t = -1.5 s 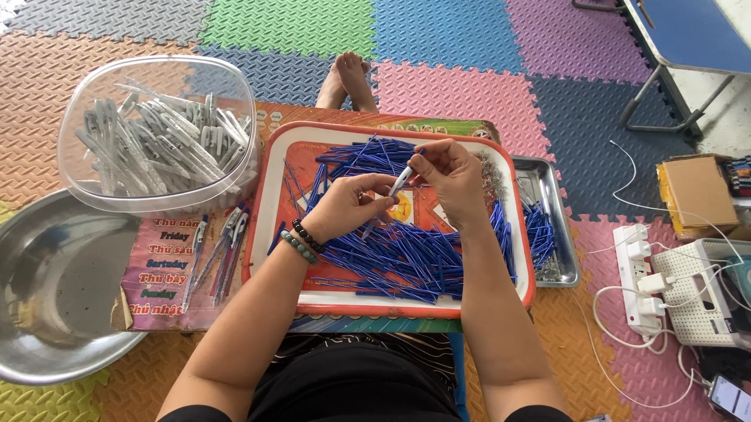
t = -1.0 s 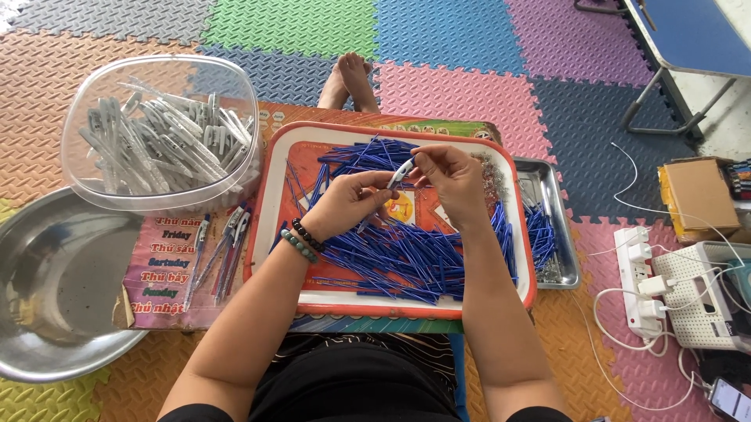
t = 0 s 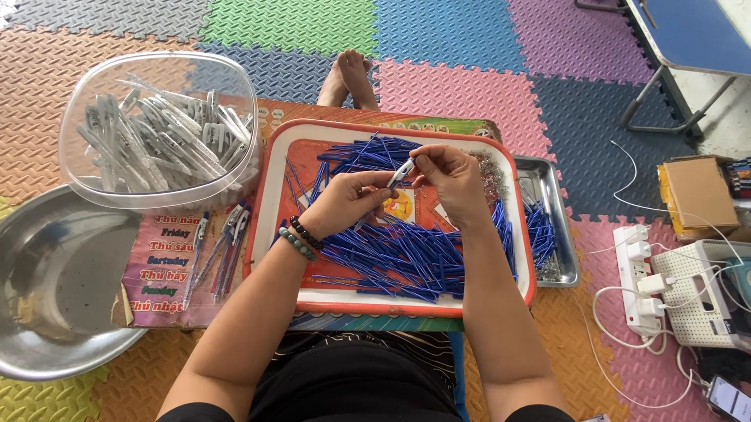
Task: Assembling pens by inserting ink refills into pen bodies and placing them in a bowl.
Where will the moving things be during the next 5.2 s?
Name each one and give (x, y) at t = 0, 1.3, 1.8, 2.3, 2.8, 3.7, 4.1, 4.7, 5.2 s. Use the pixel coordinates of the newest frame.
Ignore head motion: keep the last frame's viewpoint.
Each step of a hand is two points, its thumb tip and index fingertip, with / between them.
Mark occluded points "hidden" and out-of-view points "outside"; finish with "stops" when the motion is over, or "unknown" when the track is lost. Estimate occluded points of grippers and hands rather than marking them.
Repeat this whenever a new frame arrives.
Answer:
clear pen body with white clip: (395, 179) (253, 195) (200, 221) (189, 223) (214, 228) hidden hidden hidden hidden
left hand: (385, 194)/(396, 172) (255, 211)/(253, 196) (214, 241)/(212, 223) (180, 237)/(176, 216) (216, 238)/(210, 225) (165, 157)/(157, 130) (189, 163)/(178, 142) (146, 129)/(163, 119) (184, 143)/(163, 109)
right hand: (416, 157)/(414, 155) (419, 152)/(422, 152) (420, 152)/(420, 154) (424, 153)/(422, 153) (434, 150)/(433, 150) (410, 192)/(414, 189) (465, 163)/(465, 159) (423, 178)/(424, 176) (429, 173)/(429, 157)

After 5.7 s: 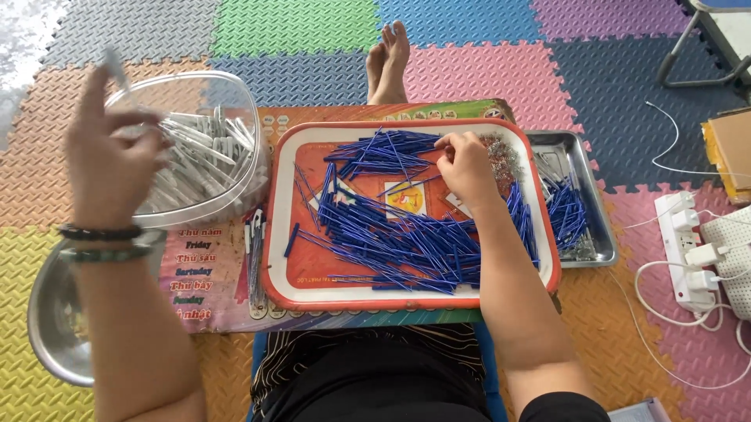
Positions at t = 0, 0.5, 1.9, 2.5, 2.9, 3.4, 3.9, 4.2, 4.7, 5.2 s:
clear pen body with white clip: (120, 77) (387, 158) (383, 160) (376, 155) (389, 168) (392, 171) (392, 171) (382, 161) (369, 156) (355, 153)
thin blue ink refill: hidden hidden hidden (394, 180) (448, 122) (436, 127) hidden hidden hidden hidden
left hand: (156, 128)/(110, 50) (387, 173)/(385, 156) (383, 173)/(382, 156) (375, 174)/(371, 152) (387, 187)/(385, 164) (389, 187)/(389, 166) (388, 186)/(389, 165) (381, 180)/(379, 156) (369, 168)/(366, 147) (352, 155)/(350, 141)
right hand: (447, 157)/(437, 147) (431, 133)/(441, 123) (406, 147)/(406, 141) (403, 177)/(395, 158) (446, 126)/(450, 114) (438, 131)/(439, 121) (425, 136)/(430, 102) (438, 185)/(435, 183) (432, 176)/(432, 172) (400, 166)/(391, 164)

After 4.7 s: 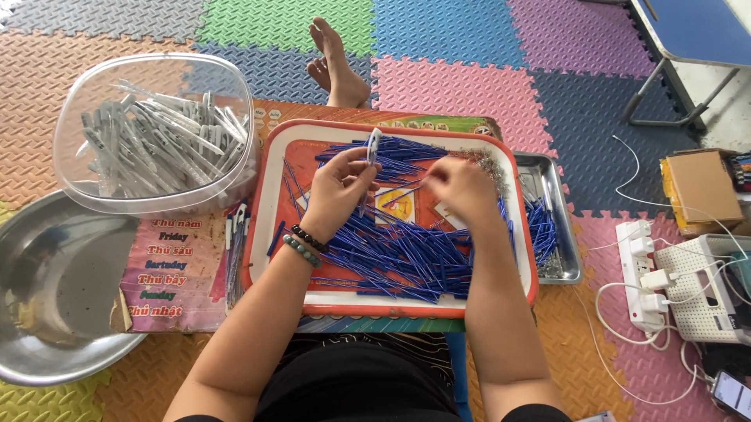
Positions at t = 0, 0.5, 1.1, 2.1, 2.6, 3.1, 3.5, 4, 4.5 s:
clear pen body with white clip: (372, 158) (357, 154) (364, 154) (383, 163) (391, 167) stops
short blue pen plunger: hidden hidden (375, 179) (419, 137) (428, 136) (423, 142) (419, 147) hidden hidden
left hand: (372, 170)/(369, 149) (355, 155)/(354, 141) (359, 166)/(358, 140) (378, 173)/(380, 158) (384, 177)/(386, 161) stops
right hand: (429, 184)/(428, 180) (399, 172)/(390, 168) (385, 184)/(387, 182) (420, 149)/(430, 118) (427, 139)/(446, 122) (427, 140)/(437, 130) (427, 137)/(435, 133) (418, 143)/(416, 143) (408, 148)/(412, 156)

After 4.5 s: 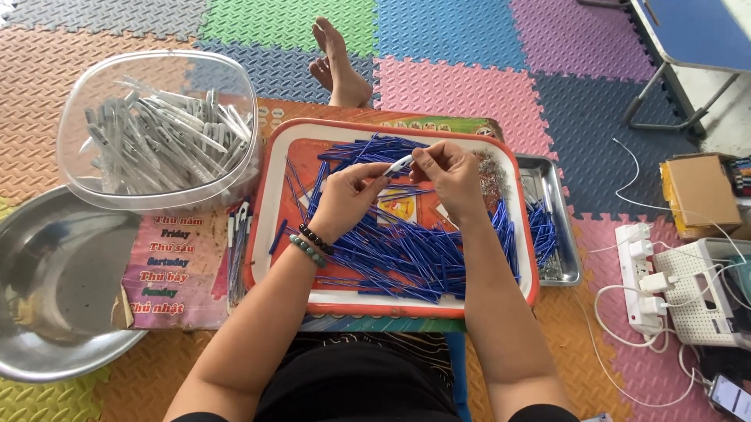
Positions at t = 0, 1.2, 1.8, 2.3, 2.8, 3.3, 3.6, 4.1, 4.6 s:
clear pen body with white clip: (394, 168) (381, 162) (215, 231) (210, 253) stops
clear pen body with white clip: hidden hidden hidden hidden hidden hidden (200, 44) (384, 173) (394, 182)
left hand: (382, 181)/(387, 164) (371, 173)/(376, 158) (216, 243)/(211, 226) (195, 179)/(194, 158) (169, 125)/(176, 116) (215, 141)/(181, 118) (233, 87)/(187, 28) (380, 180)/(381, 148) (385, 199)/(396, 168)
right hand: (411, 150)/(414, 159) (411, 151)/(411, 148) (426, 171)/(425, 169) (410, 210)/(417, 206) (407, 209)/(411, 205) (410, 201)/(410, 195) (411, 198)/(407, 192) (428, 147)/(429, 143) (418, 151)/(425, 146)

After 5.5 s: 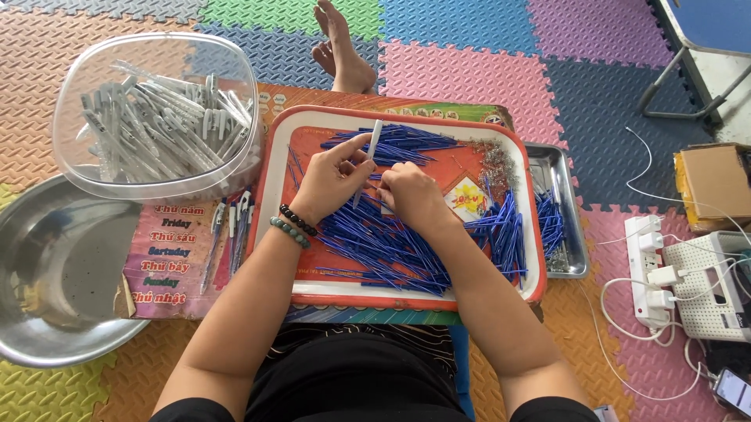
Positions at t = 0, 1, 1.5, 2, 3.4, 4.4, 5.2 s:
clear pen body with white clip: (370, 155) (392, 177) (388, 169) (364, 159) (391, 168) (388, 159) (371, 157)
thin blue ink refill: (379, 183) (437, 129) hidden hidden hidden hidden hidden
short blue pen plunger: hidden hidden hidden (381, 171) (424, 141) hidden hidden
left hand: (367, 165)/(368, 131) (380, 192)/(396, 164) (376, 190)/(390, 161) (361, 169)/(370, 137) (377, 183)/(390, 158) (376, 176)/(387, 153) (366, 169)/(375, 152)
right hand: (381, 194)/(387, 191) (437, 132)/(469, 98) (411, 142)/(405, 145) (391, 169)/(390, 167) (426, 135)/(433, 123) (415, 137)/(410, 137) (415, 138)/(411, 135)

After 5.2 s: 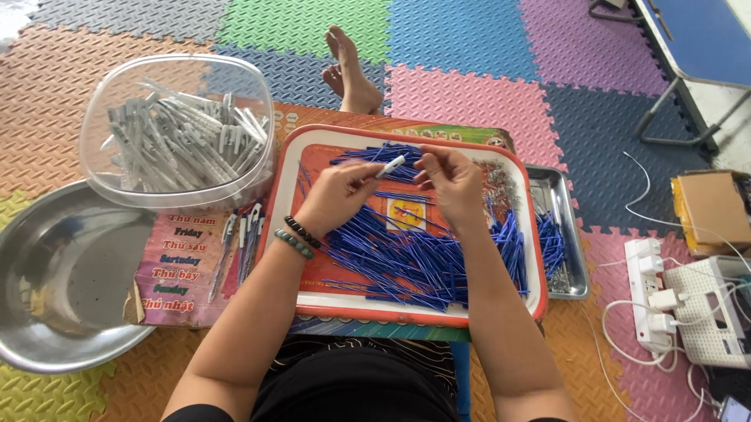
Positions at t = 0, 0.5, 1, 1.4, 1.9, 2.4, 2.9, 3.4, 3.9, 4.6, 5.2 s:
clear pen body with white clip: (385, 171) (248, 224) (231, 226) (228, 250) stops
clear pen body with white clip: hidden hidden hidden hidden hidden hidden (197, 46) (403, 179) (404, 182) (377, 187) (392, 211)
thin blue ink refill: hidden hidden hidden hidden hidden hidden hidden hidden hidden (399, 200) (452, 158)
left hand: (377, 182)/(385, 166) (235, 244)/(235, 225) (217, 236)/(216, 224) (214, 235)/(210, 224) (210, 125)/(172, 119) (214, 131)/(202, 120) (221, 46)/(209, 33) (405, 184)/(411, 163) (402, 188)/(407, 168) (381, 178)/(378, 151) (396, 206)/(404, 180)
right hand: (424, 154)/(421, 151) (471, 175)/(473, 174) (444, 235)/(445, 231) (446, 230)/(451, 228) (442, 229)/(444, 225) (437, 205)/(437, 197) (439, 191)/(438, 182) (447, 159)/(453, 153) (419, 172)/(425, 167) (409, 201)/(416, 201) (468, 148)/(495, 125)

